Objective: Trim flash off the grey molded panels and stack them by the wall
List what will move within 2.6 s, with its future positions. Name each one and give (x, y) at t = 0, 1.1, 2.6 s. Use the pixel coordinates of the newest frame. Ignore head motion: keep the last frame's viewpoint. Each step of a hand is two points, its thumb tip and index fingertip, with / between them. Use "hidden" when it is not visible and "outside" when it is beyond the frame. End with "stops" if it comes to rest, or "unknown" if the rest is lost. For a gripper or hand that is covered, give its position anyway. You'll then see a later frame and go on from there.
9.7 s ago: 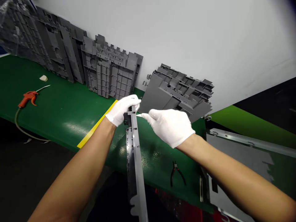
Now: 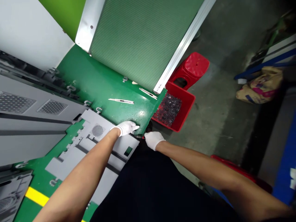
grey molded panel: (92, 158) (104, 163) (94, 169)
black-handled cutting pliers: (142, 138) (129, 128) (111, 125)
left hand: (140, 127)/(132, 131) (111, 116)/(108, 122) (110, 117)/(106, 122)
right hand: (147, 140)/(147, 140) (128, 129)/(135, 134) (108, 127)/(117, 131)

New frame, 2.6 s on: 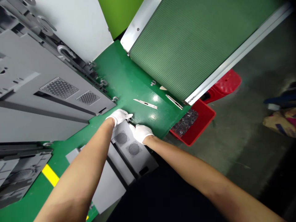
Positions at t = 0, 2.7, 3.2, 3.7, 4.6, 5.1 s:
grey molded panel: (113, 165) (121, 163) (122, 165) (121, 164) (123, 161) (120, 160)
black-handled cutting pliers: (133, 124) (159, 145) (159, 144) (158, 144) (162, 140) (135, 123)
left hand: (133, 116)/(128, 120) (162, 140)/(156, 143) (160, 140)/(154, 142) (160, 139)/(153, 141) (130, 113)/(126, 119) unknown
right hand: (130, 125)/(136, 131) (159, 148)/(163, 150) (159, 147)/(163, 148) (159, 149)/(160, 147) (162, 141)/(162, 148) (134, 124)/(138, 131)

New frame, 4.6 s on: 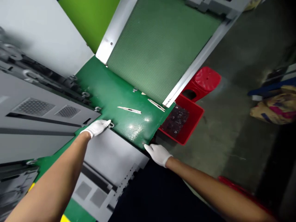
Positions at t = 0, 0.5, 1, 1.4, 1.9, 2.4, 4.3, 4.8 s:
grey molded panel: (106, 171) (104, 171) (102, 170) (102, 172) (103, 173) (103, 175) hidden (101, 159)
black-handled cutting pliers: (146, 146) (119, 131) (117, 132) (118, 134) (118, 134) (119, 133) hidden hidden
right hand: (145, 147)/(148, 152) (116, 133)/(124, 138) (115, 134)/(123, 138) (115, 137)/(123, 138) (115, 136)/(122, 141) (116, 135)/(124, 140) unknown

